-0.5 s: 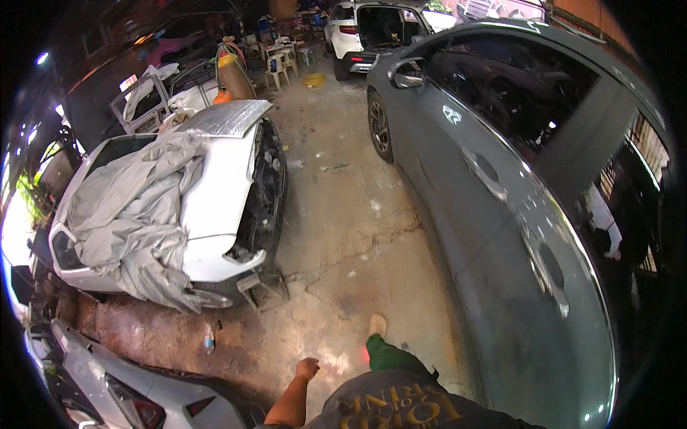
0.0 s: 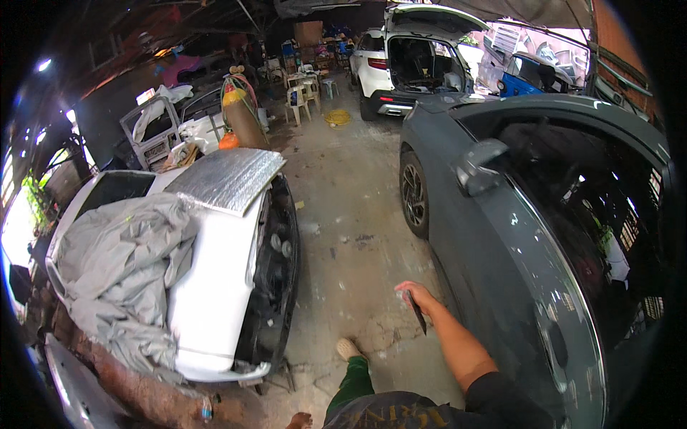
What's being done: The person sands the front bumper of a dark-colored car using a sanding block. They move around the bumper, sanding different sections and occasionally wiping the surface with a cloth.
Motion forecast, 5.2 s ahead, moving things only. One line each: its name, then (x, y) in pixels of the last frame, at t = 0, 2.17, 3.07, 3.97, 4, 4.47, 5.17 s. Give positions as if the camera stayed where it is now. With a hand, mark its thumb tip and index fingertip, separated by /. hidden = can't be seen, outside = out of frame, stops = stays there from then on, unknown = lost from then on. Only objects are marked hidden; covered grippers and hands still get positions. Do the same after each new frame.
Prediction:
thin dark flat tool: (416, 311) (371, 118) (352, 95) (349, 78) (350, 79) (350, 81) (340, 74)
left hand: (312, 416)/(311, 416) (327, 114)/(329, 120) (335, 85)/(333, 89) (327, 82)/(327, 84) (325, 81)/(325, 83) (308, 73)/(310, 75) (304, 79)/(305, 82)
right hand: (404, 291)/(400, 295) (365, 117)/(366, 120) (346, 95)/(346, 97) (348, 77)/(348, 79) (348, 79)/(348, 80) (349, 82)/(348, 82) (336, 75)/(336, 77)

